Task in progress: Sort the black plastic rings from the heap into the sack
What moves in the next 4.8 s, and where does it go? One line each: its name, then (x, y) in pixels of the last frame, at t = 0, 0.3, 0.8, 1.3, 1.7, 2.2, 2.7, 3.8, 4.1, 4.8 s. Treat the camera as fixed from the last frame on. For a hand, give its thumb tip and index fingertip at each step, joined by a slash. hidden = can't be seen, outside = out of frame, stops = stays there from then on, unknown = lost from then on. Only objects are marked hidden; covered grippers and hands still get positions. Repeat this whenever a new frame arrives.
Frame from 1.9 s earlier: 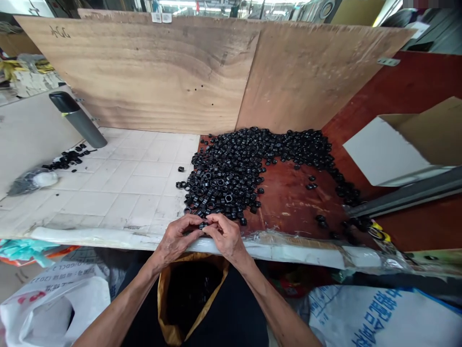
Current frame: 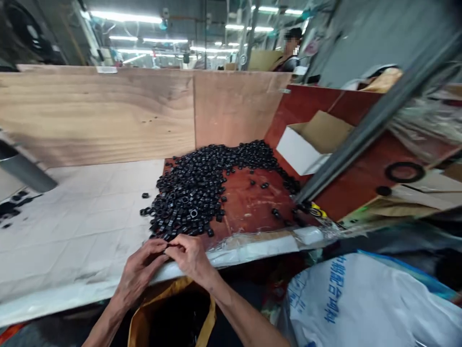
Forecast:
black plastic ring: hidden hidden hidden hidden hidden (194, 244) (179, 252) (168, 252) (168, 249) (173, 249)
right hand: (170, 248)/(169, 252) (172, 247)/(168, 245) (170, 249)/(169, 249) (168, 257)/(170, 257) (173, 257)/(171, 255) (193, 250)/(189, 241) (188, 250)/(185, 249) (170, 253)/(169, 251) (171, 249)/(172, 249) (176, 247)/(174, 241)

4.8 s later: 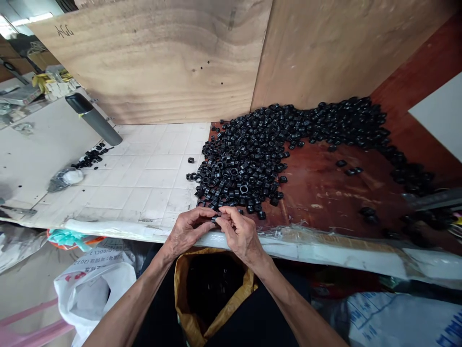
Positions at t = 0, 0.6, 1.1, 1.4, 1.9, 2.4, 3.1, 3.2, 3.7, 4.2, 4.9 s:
black plastic ring: hidden hidden hidden hidden hidden hidden (230, 211) (227, 210) (220, 215) (210, 211) (208, 217)
left hand: (213, 223)/(215, 216) (211, 223)/(214, 216) (212, 224)/(214, 217) (212, 222)/(213, 214) (208, 223)/(212, 214) (207, 225)/(212, 218) (206, 231)/(208, 225) (212, 218)/(212, 209) (209, 221)/(208, 210) (209, 218)/(207, 207) (210, 220)/(214, 212)
right hand: (220, 218)/(217, 211) (218, 223)/(217, 223) (219, 223)/(217, 220) (219, 222)/(216, 219) (219, 222)/(214, 215) (220, 223)/(214, 222) (231, 214)/(227, 208) (230, 213)/(226, 204) (223, 219)/(217, 210) (219, 216)/(211, 209) (216, 213)/(213, 213)

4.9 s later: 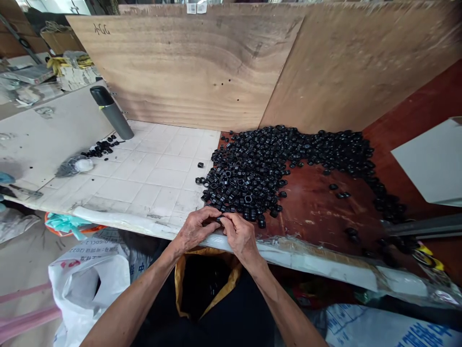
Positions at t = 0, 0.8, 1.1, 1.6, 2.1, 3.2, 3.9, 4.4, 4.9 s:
black plastic ring: (217, 221) (218, 218) (219, 219) (220, 219) (221, 218) (219, 217) (219, 216) (220, 223) (220, 230)
right hand: (224, 218)/(220, 218) (223, 218)/(227, 232) (225, 218)/(228, 231) (224, 220)/(223, 221) (222, 221)/(220, 218) (225, 216)/(225, 229) (223, 215)/(218, 216) unknown

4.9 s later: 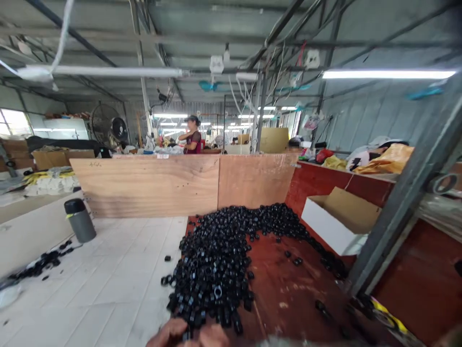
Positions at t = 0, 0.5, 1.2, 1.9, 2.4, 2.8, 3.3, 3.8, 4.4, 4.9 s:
black plastic ring: hidden hidden hidden (200, 320) (197, 321) (193, 325) (193, 334) (191, 328) hidden hidden
right hand: (192, 312)/(189, 301) outside outside (202, 326)/(199, 314) (202, 324)/(199, 316) (197, 329)/(193, 326) (196, 326)/(196, 328) (195, 334)/outside unknown

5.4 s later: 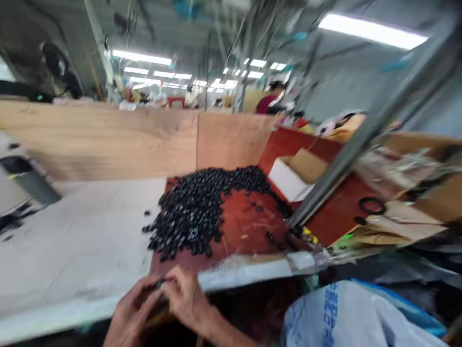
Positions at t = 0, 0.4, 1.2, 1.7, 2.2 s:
black plastic ring: (160, 283) (159, 311) hidden hidden hidden
black plastic ring: hidden hidden (196, 258) (181, 274) (170, 274)
left hand: (161, 298)/(160, 291) (157, 319)/(160, 306) (158, 266)/(161, 266) (166, 273)/(166, 260) (164, 276)/(163, 265)
right hand: (165, 291)/(162, 293) (164, 305)/(164, 313) (196, 260)/(194, 255) (186, 274)/(188, 275) (171, 268)/(172, 264)

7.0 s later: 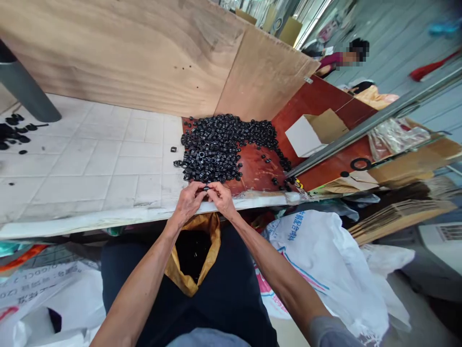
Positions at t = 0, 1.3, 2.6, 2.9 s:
right hand: (208, 191)/(208, 189) (211, 188)/(209, 187) (219, 192)/(219, 190) (211, 193)/(208, 187)

